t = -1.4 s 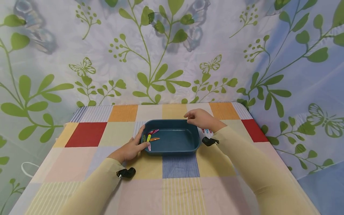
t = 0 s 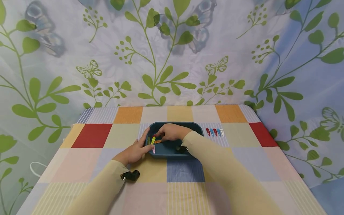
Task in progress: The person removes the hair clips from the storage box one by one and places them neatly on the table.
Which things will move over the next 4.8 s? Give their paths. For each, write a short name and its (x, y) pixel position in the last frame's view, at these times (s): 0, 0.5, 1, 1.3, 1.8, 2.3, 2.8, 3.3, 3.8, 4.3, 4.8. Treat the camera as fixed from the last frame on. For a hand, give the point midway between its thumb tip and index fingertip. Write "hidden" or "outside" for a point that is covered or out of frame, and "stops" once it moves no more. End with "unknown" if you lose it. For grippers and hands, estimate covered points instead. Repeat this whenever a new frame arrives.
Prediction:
orange hair clip: (158, 142) (158, 141) (158, 142) (158, 143) (158, 143) (158, 143) (158, 142) (158, 142) (158, 140) (162, 133) (171, 127)
right hand: (161, 141) (161, 142) (162, 143) (161, 143) (162, 144) (162, 143) (162, 143) (162, 143) (162, 141) (163, 133) (172, 127)

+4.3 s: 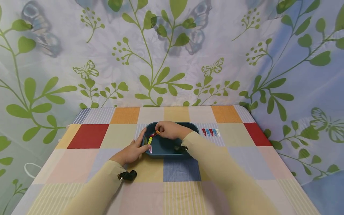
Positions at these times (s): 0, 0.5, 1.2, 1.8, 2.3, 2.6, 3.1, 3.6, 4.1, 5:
orange hair clip: (159, 133) (168, 127) (190, 119) (208, 119) (219, 124) (222, 127) (222, 130) stops
right hand: (160, 133) (169, 127) (190, 119) (210, 120) (222, 125) (224, 128) (225, 131) stops

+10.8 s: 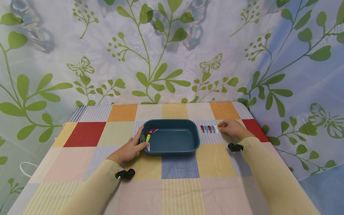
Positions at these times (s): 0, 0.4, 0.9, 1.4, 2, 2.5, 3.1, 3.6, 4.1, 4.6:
light pink hair clip: (148, 148) (148, 148) (148, 148) (148, 148) (148, 148) (153, 146) (155, 142) (154, 141) (153, 140) (156, 131)
right hand: (222, 129) (222, 129) (207, 117) (165, 128) (154, 142) (156, 144) (156, 143) (156, 142) (155, 141) (160, 133)

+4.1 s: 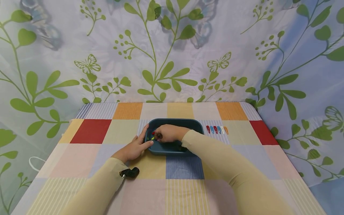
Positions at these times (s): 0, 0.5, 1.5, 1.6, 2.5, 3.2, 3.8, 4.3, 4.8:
light pink hair clip: (157, 139) (161, 130) (216, 116) (221, 117) (230, 128) stops
right hand: (160, 141) (165, 133) (217, 116) (223, 117) (232, 128) stops

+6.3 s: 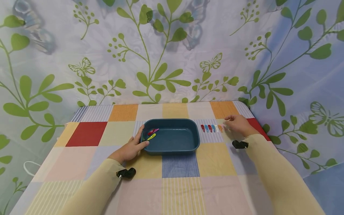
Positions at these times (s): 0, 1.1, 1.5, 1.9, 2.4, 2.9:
right hand: (227, 121) (161, 133) (157, 134) (155, 137) stops

